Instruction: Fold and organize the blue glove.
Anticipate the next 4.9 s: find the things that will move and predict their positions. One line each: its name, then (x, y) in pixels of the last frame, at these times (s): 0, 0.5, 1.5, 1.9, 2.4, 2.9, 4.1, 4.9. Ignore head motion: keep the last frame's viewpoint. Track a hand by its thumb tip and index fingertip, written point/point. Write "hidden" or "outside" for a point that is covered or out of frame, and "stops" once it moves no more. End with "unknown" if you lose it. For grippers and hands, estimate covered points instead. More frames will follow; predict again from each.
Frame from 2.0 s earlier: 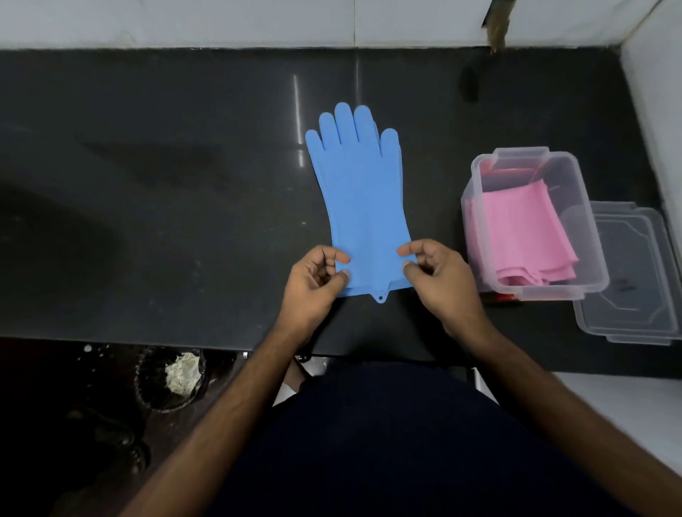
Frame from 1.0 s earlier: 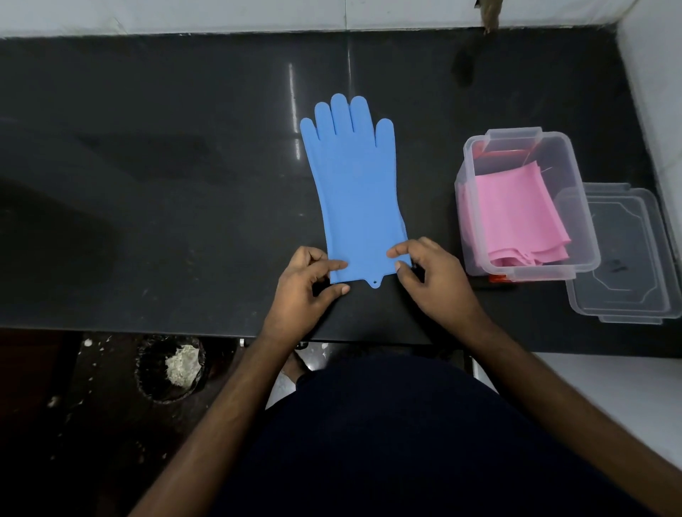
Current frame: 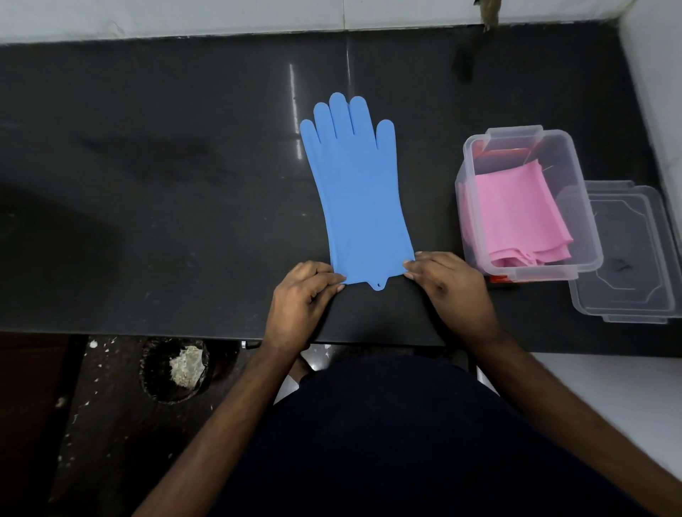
blue rubber gloves (stacked pair): (358, 192) (358, 193) (359, 193) (361, 197) (363, 199) stops
left hand: (337, 284)/(339, 276) (337, 288)/(336, 286) (340, 258)/(344, 252) (317, 161)/(295, 153) (326, 146)/(322, 141) (322, 155)/(316, 151) (324, 127)/(318, 133) (323, 129)/(314, 136)
right hand: (416, 275)/(413, 265) (412, 274)/(409, 268) (414, 251)/(414, 251) (392, 151)/(395, 142) (392, 132)/(392, 126) (392, 138)/(396, 126) (366, 108)/(366, 104) (341, 106)/(336, 104)

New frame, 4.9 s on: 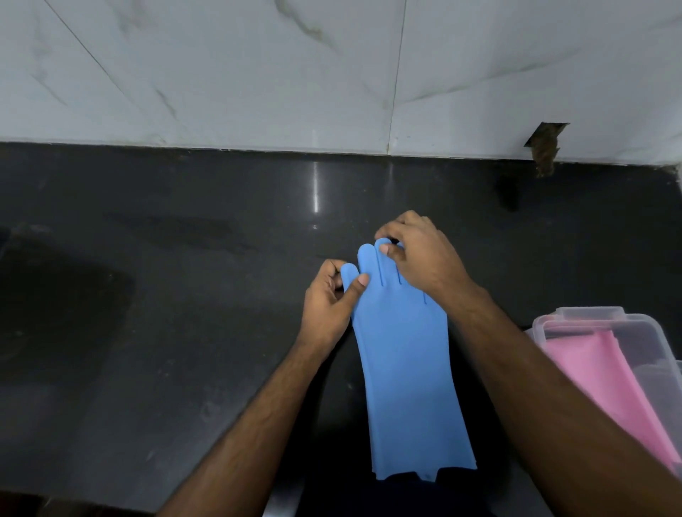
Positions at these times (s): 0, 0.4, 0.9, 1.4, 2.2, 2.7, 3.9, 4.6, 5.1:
left hand: (366, 274)/(354, 276) (368, 274)/(355, 276) (353, 267)/(355, 275) (358, 286)/(351, 273) (349, 278)/(336, 259) (365, 383)/(355, 360) (370, 387)/(357, 375) (371, 426)/(362, 435) (374, 424)/(367, 434)
right hand: (384, 243)/(379, 239) (388, 236)/(387, 233) (396, 237)/(386, 230) (374, 248)/(373, 245) (375, 259)/(377, 240) (446, 381)/(460, 351) (449, 398)/(456, 387) (458, 432)/(469, 449) (468, 442)/(473, 441)

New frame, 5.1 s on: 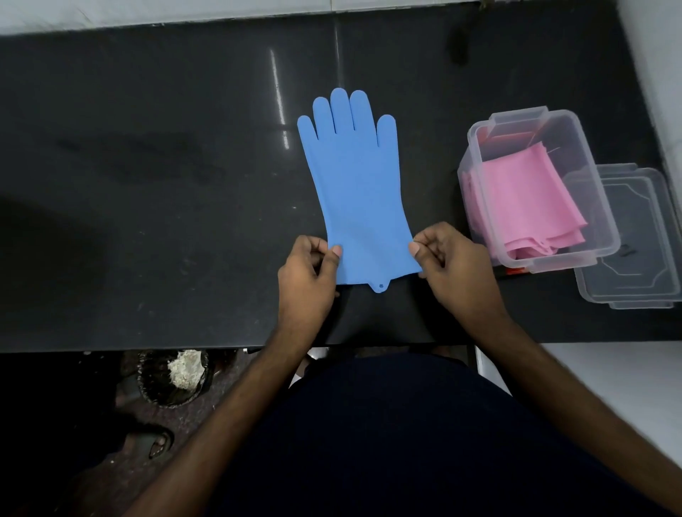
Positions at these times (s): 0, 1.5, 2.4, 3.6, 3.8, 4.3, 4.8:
blue rubber gloves (stacked pair): (359, 190) (366, 222) (369, 247) (364, 222) (364, 220) (361, 219) (357, 218)
left hand: (334, 245)/(329, 253) (349, 280)/(350, 248) (341, 274)/(354, 268) (340, 213)/(344, 237) (349, 220)/(340, 234) (337, 234)/(327, 236) (342, 233)/(327, 237)
right hand: (414, 244)/(420, 245) (413, 272)/(408, 265) (429, 275)/(408, 265) (397, 206)/(411, 235) (399, 206)/(413, 236) (388, 218)/(408, 192) (382, 235)/(395, 195)

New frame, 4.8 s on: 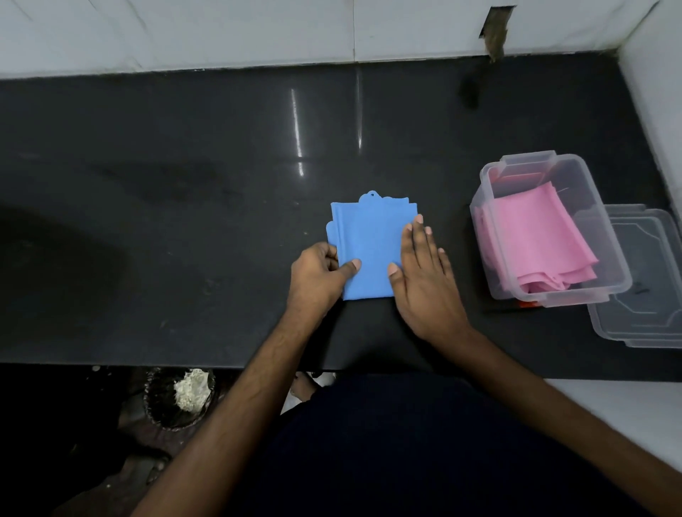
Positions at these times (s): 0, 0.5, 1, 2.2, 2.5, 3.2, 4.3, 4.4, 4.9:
blue rubber gloves (stacked pair): (374, 247) (377, 249) (375, 252) (373, 253) (365, 250) (367, 247) (376, 255) (380, 258) (415, 216)
left hand: (359, 261)/(344, 264) (350, 251)/(313, 223) (365, 237)/(327, 186) (372, 215)/(359, 229) (368, 212)/(347, 225) (370, 215)/(350, 198) (388, 235)/(388, 230) (396, 237)/(396, 230) (440, 138)/(451, 95)
right hand: (397, 264)/(411, 227) (398, 244)/(422, 219) (388, 229)/(399, 193) (381, 202)/(386, 202) (375, 226)/(376, 201) (359, 252)/(369, 213) (386, 249)/(379, 182) (387, 252)/(376, 206) (434, 186)/(424, 188)

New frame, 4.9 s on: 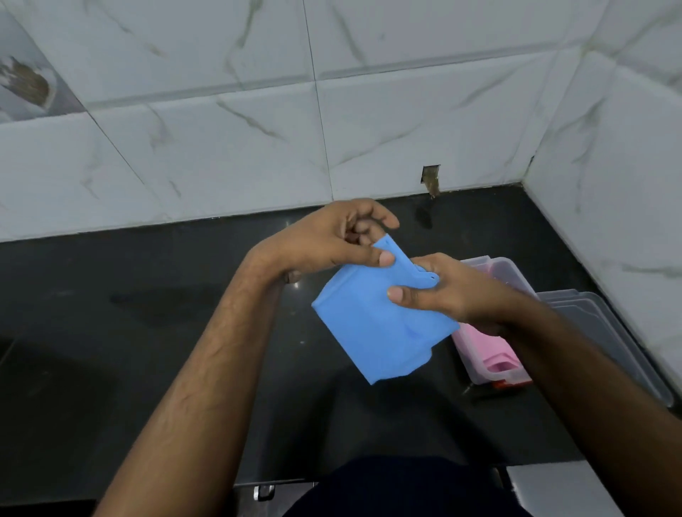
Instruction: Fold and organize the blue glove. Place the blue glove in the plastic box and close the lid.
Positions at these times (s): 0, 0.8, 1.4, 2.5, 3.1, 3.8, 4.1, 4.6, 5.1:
blue rubber gloves (stacked pair): (382, 314) (452, 301) (513, 308) (506, 310) (490, 314) stops
left hand: (388, 261)/(392, 233) (436, 247)/(434, 258) (572, 245)/(553, 253) (488, 258)/(489, 263) (473, 265)/(473, 269) (451, 296)/(450, 284) (458, 296)/(454, 289) (465, 293)/(450, 300) (487, 353)/(484, 352)
right hand: (389, 292)/(386, 294) (503, 278)/(486, 262) (575, 293)/(549, 280) (572, 297)/(553, 297) (535, 297)/(533, 310) (524, 309)/(543, 300) (527, 317)/(536, 298) (529, 320)/(536, 307) (526, 319)/(534, 310)

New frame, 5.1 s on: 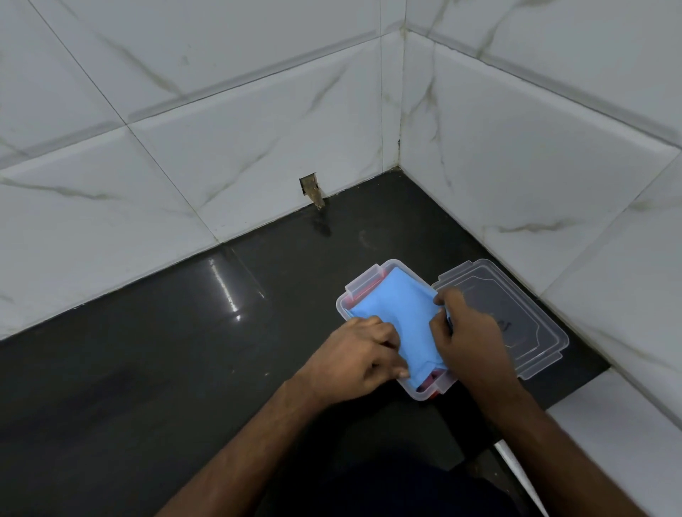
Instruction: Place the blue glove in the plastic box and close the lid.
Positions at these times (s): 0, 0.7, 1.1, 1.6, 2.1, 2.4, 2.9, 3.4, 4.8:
blue rubber gloves (stacked pair): (403, 321) (405, 331) (404, 332) (404, 330) (408, 334) (405, 340) (423, 336) (460, 326) (460, 326)
clear plastic lid: (504, 318) (504, 318) (504, 318) (504, 318) (504, 318) (504, 318) (504, 318) (504, 318) (465, 271)
left hand: (405, 369)/(404, 366) (410, 373)/(401, 373) (428, 377)/(440, 344) (436, 369)/(448, 356) (426, 379)/(441, 358) (409, 371)/(397, 373) (441, 362)/(439, 336) (484, 345)/(483, 329) (406, 255)/(406, 230)
right hand: (432, 314)/(436, 303) (440, 330)/(439, 311) (443, 339)/(438, 311) (436, 343)/(436, 315) (439, 340)/(434, 315) (441, 333)/(434, 320) (477, 340)/(472, 323) (519, 359)/(516, 340) (521, 317)/(512, 317)

